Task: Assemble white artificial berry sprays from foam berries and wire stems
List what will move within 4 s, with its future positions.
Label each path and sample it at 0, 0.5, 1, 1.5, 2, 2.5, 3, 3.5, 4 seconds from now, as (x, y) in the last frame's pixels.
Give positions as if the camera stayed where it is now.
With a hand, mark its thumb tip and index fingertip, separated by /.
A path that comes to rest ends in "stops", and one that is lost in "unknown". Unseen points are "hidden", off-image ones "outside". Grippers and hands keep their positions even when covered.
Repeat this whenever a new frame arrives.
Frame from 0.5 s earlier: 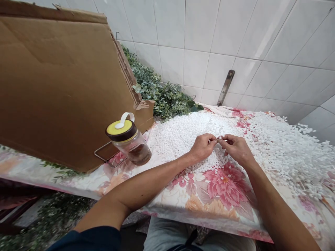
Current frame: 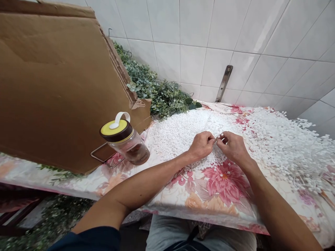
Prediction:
white berry spray: (216, 135) (216, 130) (215, 131) (215, 132) (214, 127) (213, 128) (213, 128) (213, 126) (217, 127)
left hand: (214, 140)/(214, 143) (217, 135)/(216, 137) (217, 132)/(215, 135) (217, 133)/(216, 134) (215, 137)/(214, 138) (215, 135)/(213, 138) (217, 136)/(213, 139) (216, 135)/(213, 138) (220, 132)/(216, 133)
right hand: (218, 139)/(219, 141) (223, 133)/(223, 134) (213, 137)/(214, 138) (213, 137)/(215, 141) (217, 141)/(218, 140) (215, 139)/(214, 139) (217, 139)/(217, 140) (218, 137)/(217, 138) (219, 136)/(218, 134)

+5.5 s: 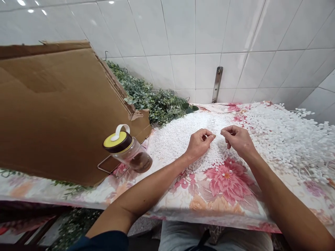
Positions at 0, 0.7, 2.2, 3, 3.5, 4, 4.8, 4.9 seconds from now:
white berry spray: (214, 128) (207, 124) (194, 114) (195, 114) (205, 115) (214, 127) (218, 132) (217, 133)
left hand: (216, 136)/(212, 138) (211, 131)/(209, 134) (204, 125)/(203, 128) (205, 126)/(203, 128) (207, 134)/(208, 135) (209, 138)/(212, 138) stops
right hand: (221, 131)/(222, 133) (219, 133)/(219, 132) (220, 134)/(214, 133) (217, 136)/(213, 133) (217, 133)/(216, 132) stops

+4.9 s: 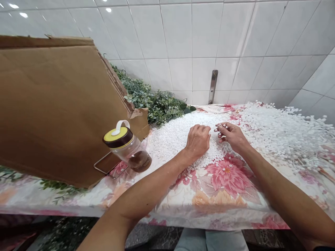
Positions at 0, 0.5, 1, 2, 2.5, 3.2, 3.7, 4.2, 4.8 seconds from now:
white berry spray: (216, 128) (218, 128) (215, 128) (212, 130) (212, 131) (208, 131) (213, 131) (210, 131) (209, 131)
left hand: (209, 136)/(210, 132) (215, 136)/(218, 131) (212, 133)/(212, 134) (210, 131)/(208, 133) (211, 130)/(208, 133) (208, 130)/(207, 133) (212, 132)/(211, 136) (210, 130)/(208, 133) (210, 130)/(209, 133)
right hand: (217, 126)/(217, 127) (217, 126)/(217, 128) (214, 128)/(212, 130) (216, 124)/(212, 130) (210, 131)/(213, 135) (210, 133)/(211, 137) (211, 130)/(215, 135) (211, 132)/(213, 135) (210, 133)/(213, 135)

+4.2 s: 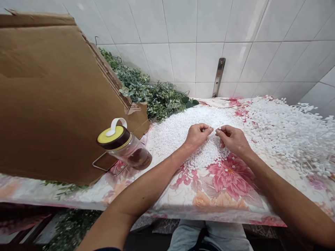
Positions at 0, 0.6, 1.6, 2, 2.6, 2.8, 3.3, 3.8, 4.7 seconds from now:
right hand: (216, 131)/(217, 134) (214, 132)/(217, 134) (216, 132)/(218, 135) (216, 133)/(216, 134) (217, 131)/(218, 134) (225, 130)/(225, 130) (223, 129)/(221, 129) (214, 131)/(215, 133) (214, 132)/(215, 136)

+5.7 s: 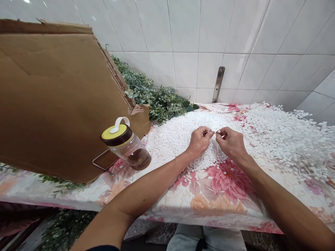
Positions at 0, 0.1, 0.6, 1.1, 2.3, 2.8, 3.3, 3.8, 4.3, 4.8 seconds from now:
left hand: (214, 132)/(212, 134) (214, 132)/(213, 133) (217, 128)/(214, 131) (215, 127)/(213, 130) (219, 130)/(216, 133) (220, 131)/(215, 134) (215, 132)/(214, 134) (214, 133)/(213, 135) (216, 136)/(216, 138) (213, 135)/(213, 137)
right hand: (217, 134)/(217, 134) (218, 135)/(219, 134) (227, 129)/(227, 130) (214, 135)/(214, 133) (213, 134)/(215, 137) (217, 134)/(217, 135) unknown

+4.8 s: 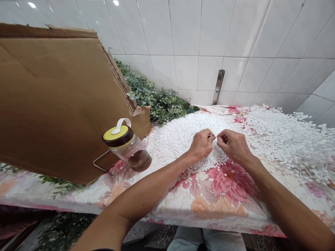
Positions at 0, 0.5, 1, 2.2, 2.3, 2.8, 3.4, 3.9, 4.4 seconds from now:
white berry spray: (215, 135) (212, 130) (215, 131) (219, 130) (219, 130) (219, 129) (219, 128) (220, 123) (218, 133)
left hand: (213, 137)/(214, 139) (211, 133)/(212, 135) (213, 134)/(214, 136) (216, 132)/(218, 134) (216, 132)/(218, 135) (220, 131)/(222, 135) (221, 131)/(220, 131) (221, 132)/(220, 130) (220, 133)/(221, 139)
right hand: (220, 139)/(218, 139) (235, 126)/(235, 125) (222, 130)/(221, 130) (222, 132)/(221, 129) (222, 132)/(221, 129) (219, 134)/(219, 131) (216, 137)/(217, 137) stops

